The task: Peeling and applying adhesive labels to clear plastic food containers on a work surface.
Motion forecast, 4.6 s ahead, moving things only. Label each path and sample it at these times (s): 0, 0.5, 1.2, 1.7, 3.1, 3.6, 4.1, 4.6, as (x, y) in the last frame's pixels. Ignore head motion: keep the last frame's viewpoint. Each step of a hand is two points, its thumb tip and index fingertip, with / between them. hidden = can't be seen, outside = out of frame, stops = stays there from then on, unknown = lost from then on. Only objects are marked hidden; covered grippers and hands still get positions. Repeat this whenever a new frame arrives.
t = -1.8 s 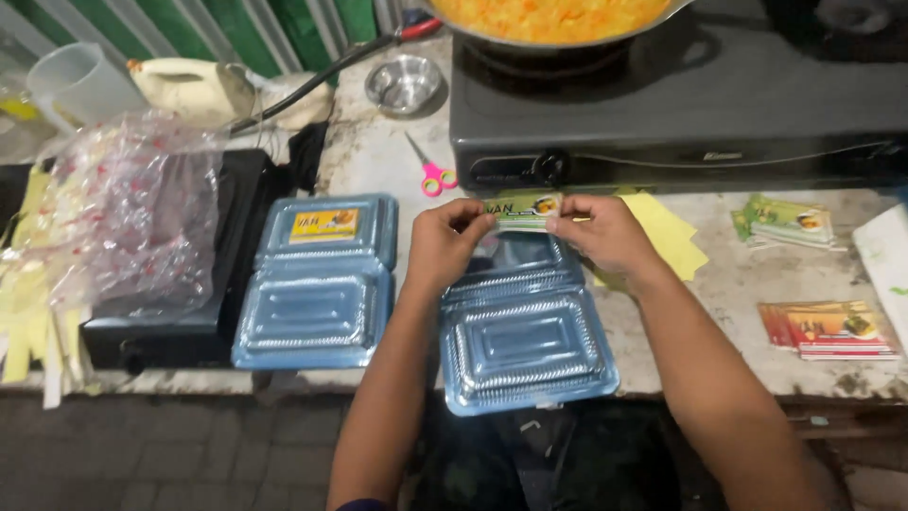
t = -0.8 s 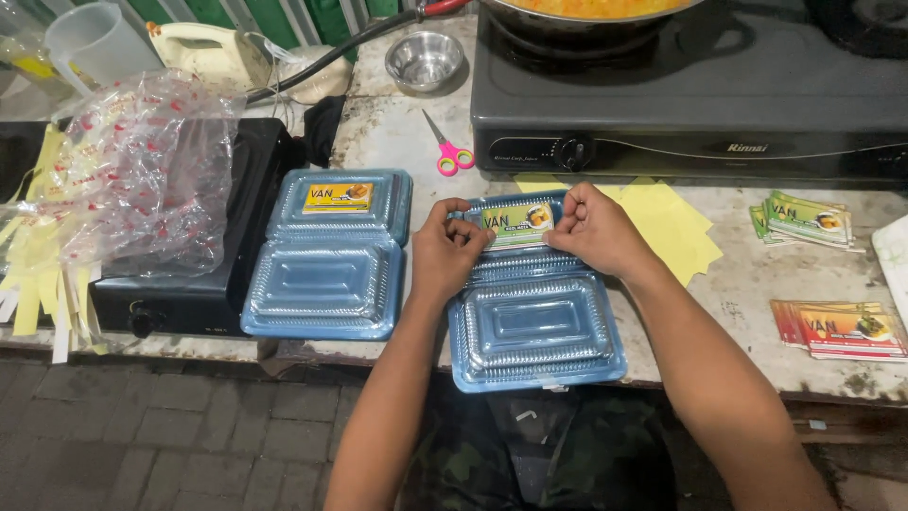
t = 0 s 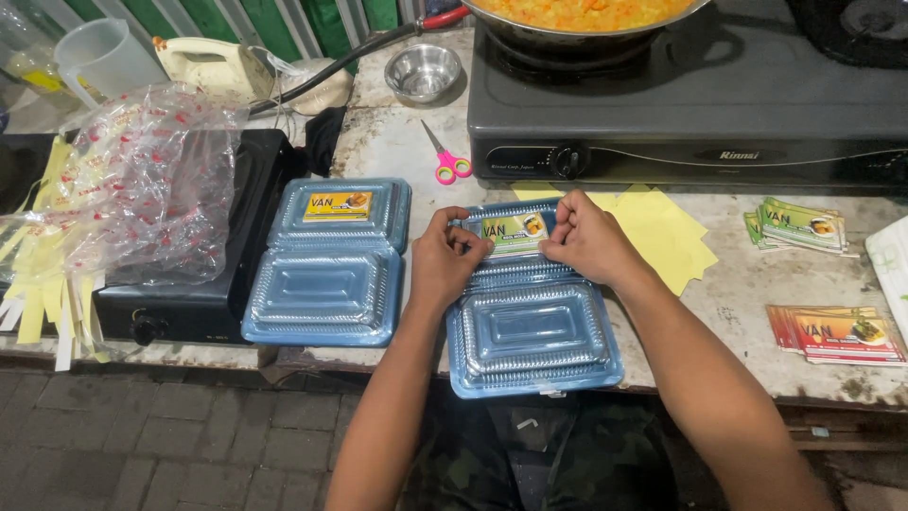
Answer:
green VAN sticker label: (802, 223) (802, 223) (802, 223) (802, 223) (683, 187) (457, 191) (456, 253) (451, 247)
left hand: (488, 247)/(471, 221) (490, 247)/(481, 221) (501, 244)/(489, 227) (498, 244)/(482, 219) (520, 210)/(527, 201) (445, 196)/(445, 178) (439, 260)/(452, 263) (431, 255)/(441, 260)
right hand: (544, 254)/(557, 224) (546, 249)/(537, 219) (547, 247)/(537, 213) (555, 236)/(561, 225) (696, 212)/(687, 209) (573, 222)/(587, 195) (572, 242)/(588, 223) (569, 249)/(586, 237)

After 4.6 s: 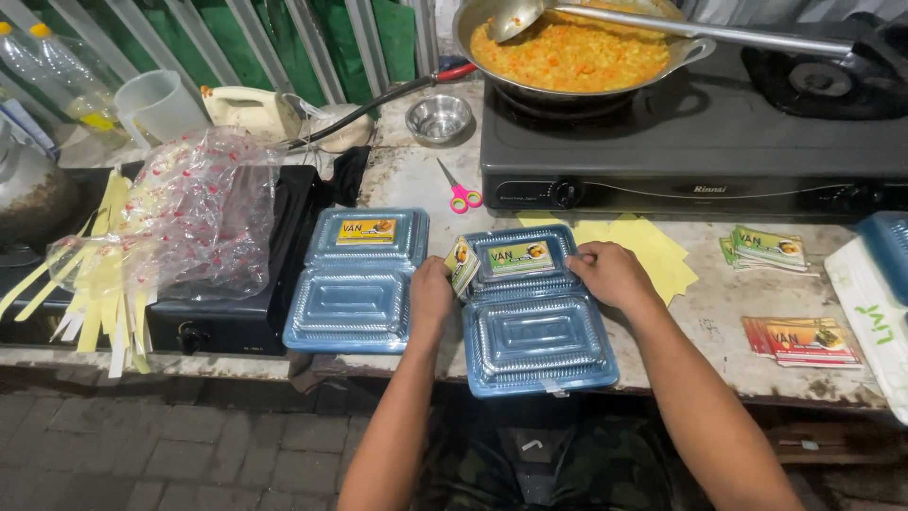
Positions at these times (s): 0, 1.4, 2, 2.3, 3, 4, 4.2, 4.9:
clear plastic clamshell container: (533, 311) (532, 303) (533, 305) (528, 310) (513, 319) (518, 323) stops
green VAN sticker label: (461, 265) (445, 260) (444, 274) (445, 290) (421, 315) (413, 335) (415, 334) (421, 338)
left hand: (444, 272)/(452, 277) (432, 265)/(438, 271) (434, 273)/(439, 277) (434, 285)/(438, 288) (425, 270)/(446, 287) (460, 318)/(460, 318) (460, 319)/(458, 319) (462, 309)/(462, 315)
right hand: (563, 266)/(576, 257) (574, 261)/(579, 252) (579, 261)/(601, 232) (521, 264)/(527, 229) (456, 294)/(476, 279) (457, 319)/(478, 311) stops

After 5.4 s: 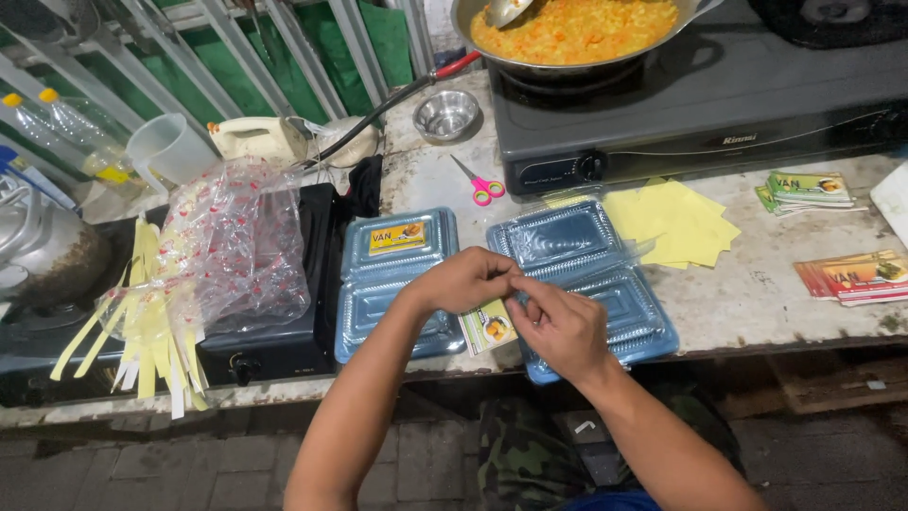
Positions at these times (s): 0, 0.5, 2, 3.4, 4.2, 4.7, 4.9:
green VAN sticker label: hidden hidden (563, 251) (598, 242) (596, 240) (595, 238) (603, 232)
clear plastic clamshell container: (585, 291) (593, 285) (579, 294) (611, 290) stops
green VAN sticker label: (488, 326) (490, 286) (484, 293) (584, 264) (592, 271) (586, 260) (598, 252)
left hand: (518, 282)/(516, 298) (503, 232)/(497, 240) (512, 251)/(507, 254) (620, 226)/(607, 218) (618, 230)/(616, 224) (613, 221)/(610, 215) (630, 213)/(625, 188)
right hand: (512, 299)/(512, 285) (526, 284)/(526, 283) (632, 250)/(629, 249) (649, 257)/(635, 260) (653, 264)/(634, 265) stops

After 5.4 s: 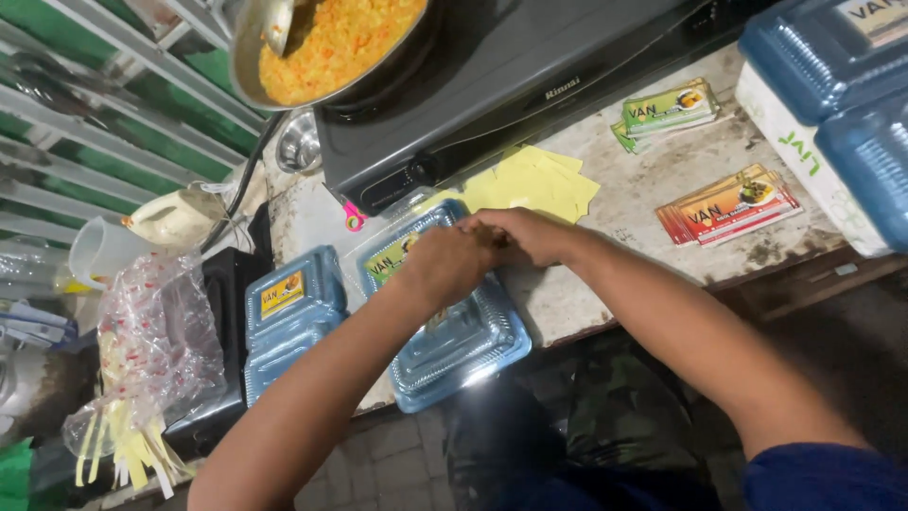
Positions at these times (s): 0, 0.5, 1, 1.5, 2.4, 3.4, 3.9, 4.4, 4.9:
green VAN sticker label: (390, 261) (391, 260) (395, 254) (353, 268) (280, 293) stops
clear plastic clamshell container: (437, 305) (435, 305) (434, 306) (297, 330) (290, 344) (285, 336) stops
green VAN sticker label: (437, 318) (437, 318) (437, 319) (271, 340) (244, 400) (380, 257) (380, 238) (361, 221) (365, 208)
left hand: (471, 267)/(474, 264) (480, 273)/(475, 269) (491, 274)/(487, 275) (297, 257)/(313, 259) (244, 344)/(237, 318) (347, 213)/(346, 235) (315, 209)/(342, 224) (384, 232)/(375, 227) (379, 236)/(372, 231)
right hand: (485, 263)/(475, 243) (507, 278)/(508, 273) (505, 284)/(517, 289) (496, 286)/(513, 289) (486, 285)/(505, 293) (395, 271)/(395, 250) (401, 229)/(410, 229) (400, 227)/(404, 219) (406, 218)/(402, 213)

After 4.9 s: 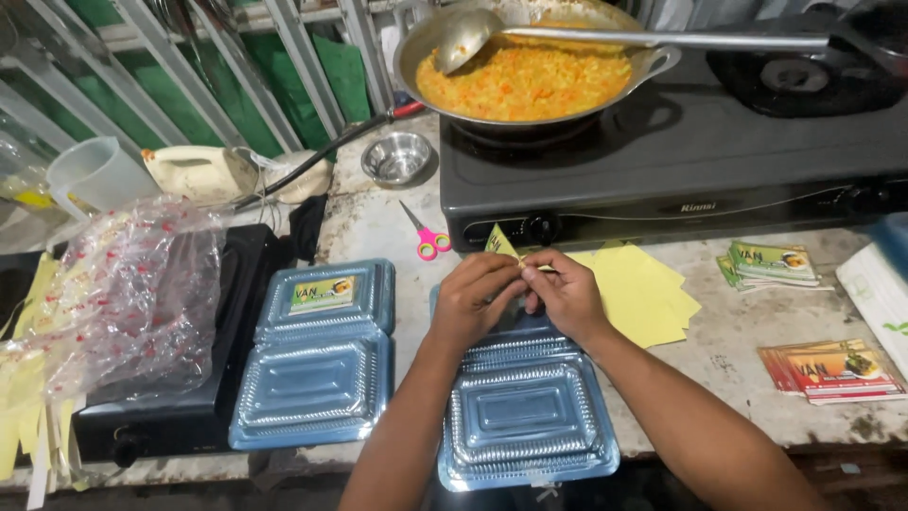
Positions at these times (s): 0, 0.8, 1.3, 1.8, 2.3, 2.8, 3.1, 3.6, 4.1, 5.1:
green VAN sticker label: (502, 246) (518, 248) (508, 244) (511, 245) (514, 246) (521, 245) (530, 248) (527, 251) (528, 248) (467, 271)
left hand: (526, 280)/(524, 272) (520, 282)/(521, 280) (525, 288)/(527, 285) (526, 289)/(530, 284) (526, 286)/(529, 283) (523, 284)/(526, 282) (522, 284)/(523, 284) (519, 288)/(517, 291) (518, 285)/(520, 289) (445, 274)/(441, 275)
right hand: (526, 271)/(521, 265) (523, 282)/(523, 274) (522, 284)/(524, 277) (528, 288)/(525, 283) (527, 288)/(525, 283) (526, 284)/(522, 280) (525, 285)/(523, 279) (521, 287)/(518, 280) (524, 284)/(519, 280) (650, 252)/(658, 273)

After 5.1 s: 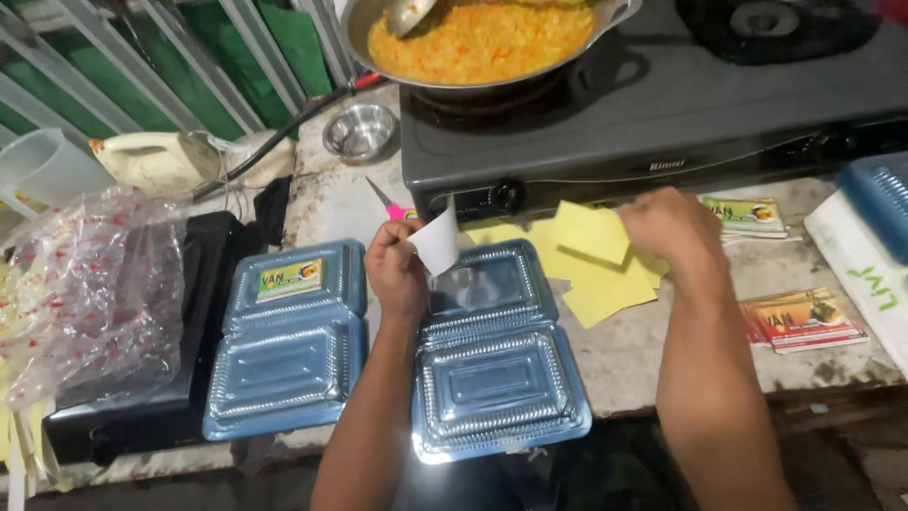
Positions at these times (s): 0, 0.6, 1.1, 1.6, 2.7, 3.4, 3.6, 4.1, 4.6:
green VAN sticker label: (436, 241) (473, 227) (496, 235) (476, 272) (474, 279) stops
left hand: (413, 246)/(409, 248) (470, 267)/(480, 269) (477, 248)/(465, 241) (449, 286)/(447, 283) (439, 307)/(441, 290) (437, 309)/(434, 291) (434, 311)/(435, 280) (435, 306)/(449, 295) (437, 305)/(449, 296)
right hand: (623, 209)/(633, 231) (484, 280)/(501, 244) (515, 240)/(508, 240) (506, 279)/(503, 261) (505, 284)/(513, 249) (499, 287)/(512, 251) stops

